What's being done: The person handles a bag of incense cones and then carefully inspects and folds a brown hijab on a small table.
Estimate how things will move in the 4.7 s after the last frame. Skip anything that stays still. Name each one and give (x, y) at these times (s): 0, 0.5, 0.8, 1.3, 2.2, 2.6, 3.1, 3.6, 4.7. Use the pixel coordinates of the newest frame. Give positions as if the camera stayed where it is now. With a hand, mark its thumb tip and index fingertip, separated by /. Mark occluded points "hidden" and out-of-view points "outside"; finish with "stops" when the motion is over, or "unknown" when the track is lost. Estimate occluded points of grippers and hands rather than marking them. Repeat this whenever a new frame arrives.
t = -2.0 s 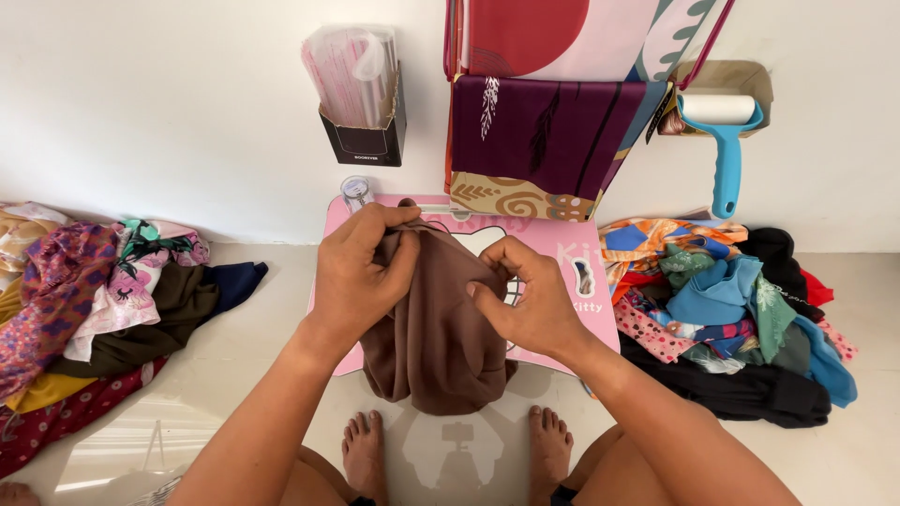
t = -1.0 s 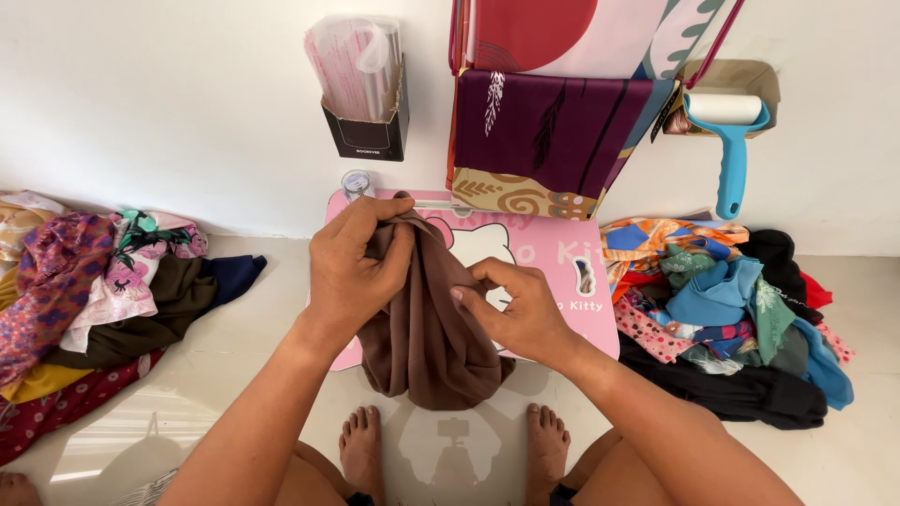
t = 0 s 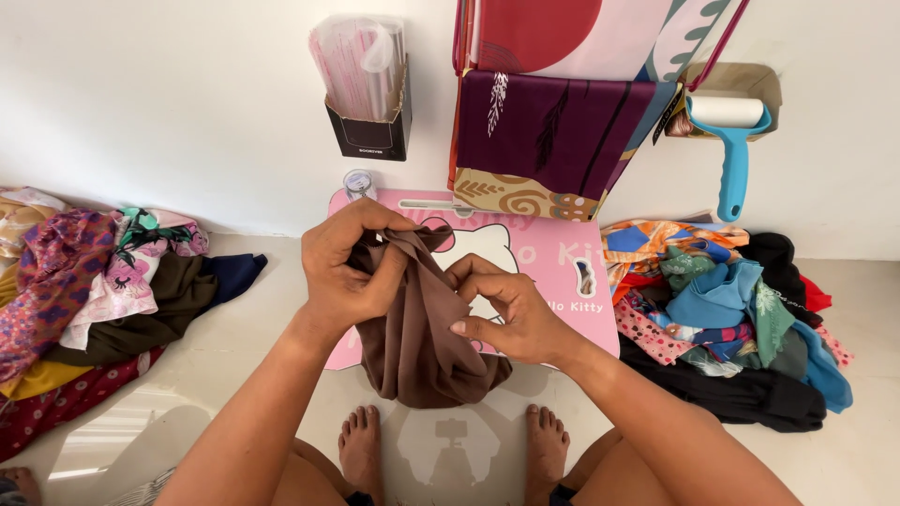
brown hijab: (422, 322) (421, 321) (420, 318) (416, 300) (413, 293) (413, 294) (428, 323) (446, 344) (430, 328)
left hand: (396, 234)/(410, 231) (389, 224)/(407, 217) (387, 220)/(406, 214) (330, 191)/(343, 179) (318, 185)/(327, 179) (321, 194)/(326, 189) (438, 266)/(440, 215) (468, 296)/(470, 288) (419, 274)/(420, 262)
right hand: (450, 330)/(460, 322) (454, 310)/(463, 313) (438, 324)/(446, 325) (490, 278)/(497, 280) (504, 261)/(511, 251) (505, 260)/(511, 231) (493, 269)/(498, 244) (492, 286)/(491, 259) (484, 299)/(484, 275)

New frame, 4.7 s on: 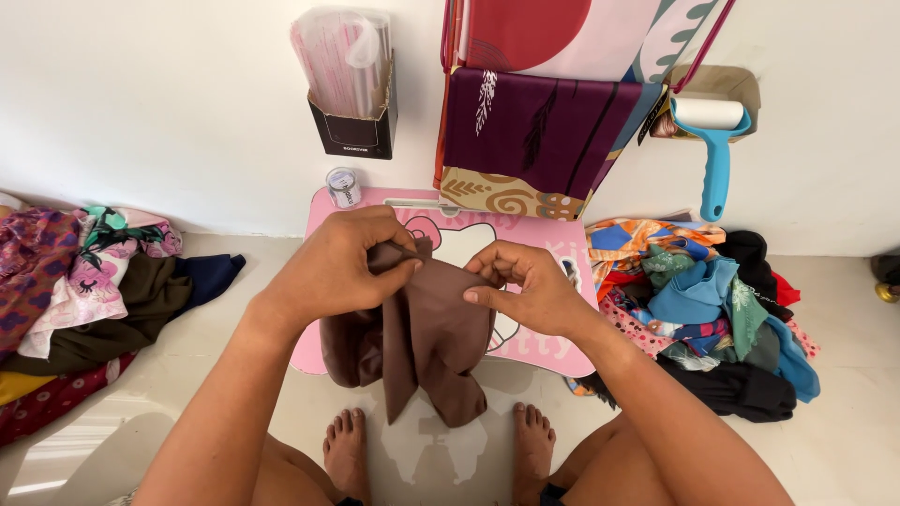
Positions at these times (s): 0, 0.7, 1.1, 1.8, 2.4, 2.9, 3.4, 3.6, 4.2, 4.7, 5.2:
brown hijab: (418, 326) (385, 295) (384, 287) (419, 340) (430, 327) (416, 300) (417, 297) (417, 299) (423, 306) (427, 324) (431, 324)
left hand: (406, 271)/(407, 259) (318, 168)/(310, 168) (249, 144)/(243, 152) (453, 302)/(476, 255) (437, 268)/(447, 257) (370, 210)/(372, 209) (365, 209)/(368, 209) (364, 211)/(367, 210) (365, 202)/(381, 183) (421, 253)/(432, 204) (442, 257)/(452, 208)
right hand: (471, 295)/(471, 272) (477, 323)/(489, 314) (491, 293)/(505, 292) (473, 300)/(483, 296) (489, 300)/(498, 297) (507, 255)/(514, 262) (506, 244)/(511, 236) (502, 250)/(506, 239) (490, 247)/(494, 218) (464, 263)/(453, 251) (457, 263)/(461, 264)

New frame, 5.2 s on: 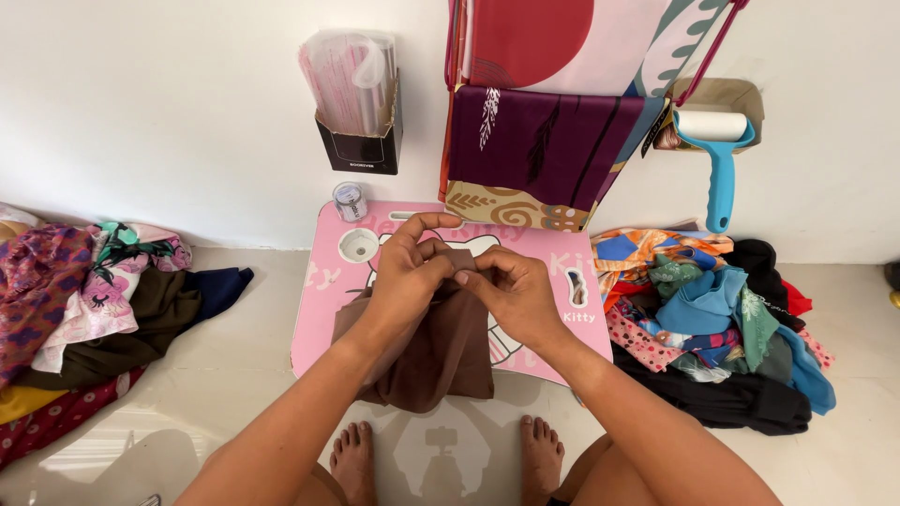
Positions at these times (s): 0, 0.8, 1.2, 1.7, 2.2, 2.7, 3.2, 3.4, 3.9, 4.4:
brown hijab: (436, 337) (434, 331) (433, 349) (441, 352) (440, 356) (435, 357) (430, 353) (430, 346) (436, 348) (439, 343)
left hand: (447, 271)/(456, 223) (438, 235)/(429, 241) (476, 268)/(470, 270) (480, 279)/(486, 268) (474, 296)/(495, 278) (474, 298)/(490, 279) (466, 300)/(473, 259) (468, 301)/(482, 278) (476, 283)/(481, 272) (475, 277)/(478, 270)
right hand: (461, 277)/(465, 278) (486, 267)/(480, 257) (486, 266)/(486, 223) (499, 264)/(496, 228) (486, 274)/(504, 239) (491, 291)/(494, 248) (492, 293)/(483, 244) (493, 296)/(481, 244) (502, 284)/(508, 250) (491, 278)/(507, 272)

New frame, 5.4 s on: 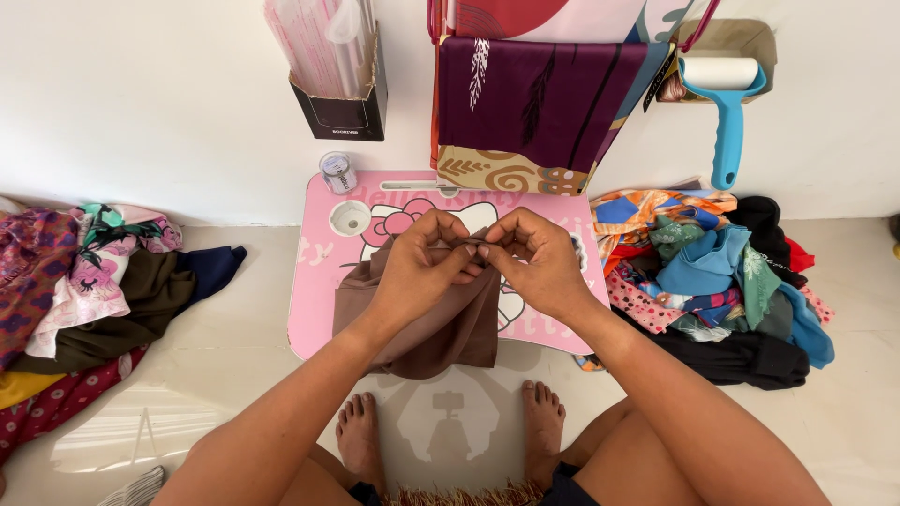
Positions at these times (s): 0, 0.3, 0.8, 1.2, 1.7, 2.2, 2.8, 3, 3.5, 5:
brown hijab: (430, 320) (431, 321) (437, 324) (468, 375) (488, 352) (482, 350) (482, 348) (480, 349) (480, 348) (562, 296)
left hand: (470, 248)/(467, 237) (475, 258)/(474, 241) (481, 261)/(485, 245) (535, 302)/(537, 282) (522, 293)/(518, 270) (508, 289)/(505, 267) (497, 274)/(504, 246) (492, 263)/(508, 253) (505, 271)/(506, 269) (431, 284)/(439, 282)
right hand: (483, 252)/(490, 242) (485, 251)/(492, 241) (504, 257)/(508, 251) (562, 288)/(577, 279) (541, 271)/(551, 263) (529, 267)/(537, 258) (532, 264)/(540, 257) (529, 271)/(536, 260) (527, 263)/(528, 233) (770, 186)/(794, 162)

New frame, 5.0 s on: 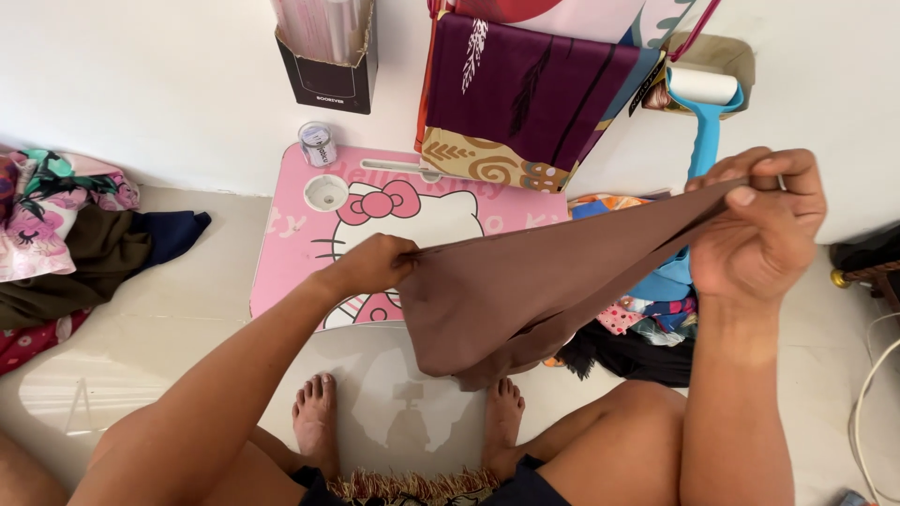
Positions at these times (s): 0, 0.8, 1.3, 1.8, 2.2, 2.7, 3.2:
brown hijab: (534, 288) (558, 292) (557, 291) (516, 254) (450, 271) (423, 303) (403, 248)
left hand: (404, 267)/(412, 265) (422, 305)/(415, 261) (424, 295)/(429, 287) (281, 178)/(285, 158) (11, 144)/(52, 125) (3, 236)/(14, 230) (87, 121)/(78, 105)
right hand: (742, 196)/(767, 175) (749, 201)/(773, 187) (763, 214)/(792, 199) (789, 192)/(823, 181) (845, 197)/(889, 179) (837, 229)/(870, 214) (774, 184)/(804, 171)

